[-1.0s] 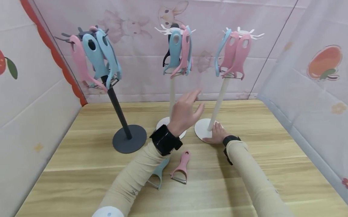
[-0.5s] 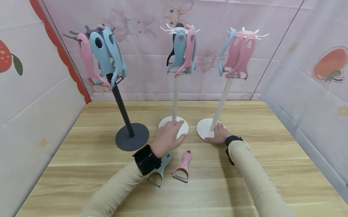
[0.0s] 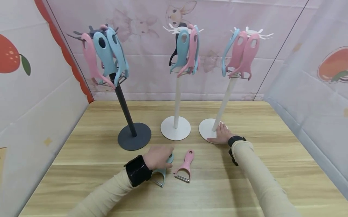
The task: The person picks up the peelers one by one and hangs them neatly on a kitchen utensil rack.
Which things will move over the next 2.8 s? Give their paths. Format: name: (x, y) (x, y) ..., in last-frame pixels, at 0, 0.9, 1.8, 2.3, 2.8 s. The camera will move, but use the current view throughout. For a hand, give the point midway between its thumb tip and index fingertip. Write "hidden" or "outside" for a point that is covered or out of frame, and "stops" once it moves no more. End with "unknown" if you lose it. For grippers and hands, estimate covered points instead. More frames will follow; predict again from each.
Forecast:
light blue peeler: (163, 171) (165, 170) (209, 98) (221, 50) (227, 44)
left hand: (169, 160) (167, 163) (205, 92) (215, 51) (222, 42)

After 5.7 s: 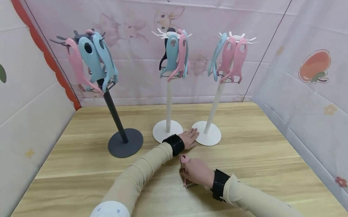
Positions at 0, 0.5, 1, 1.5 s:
pink peeler: (186, 171) (205, 157) (241, 97) (258, 56)
right hand: (180, 172) (199, 158) (233, 99) (248, 58)

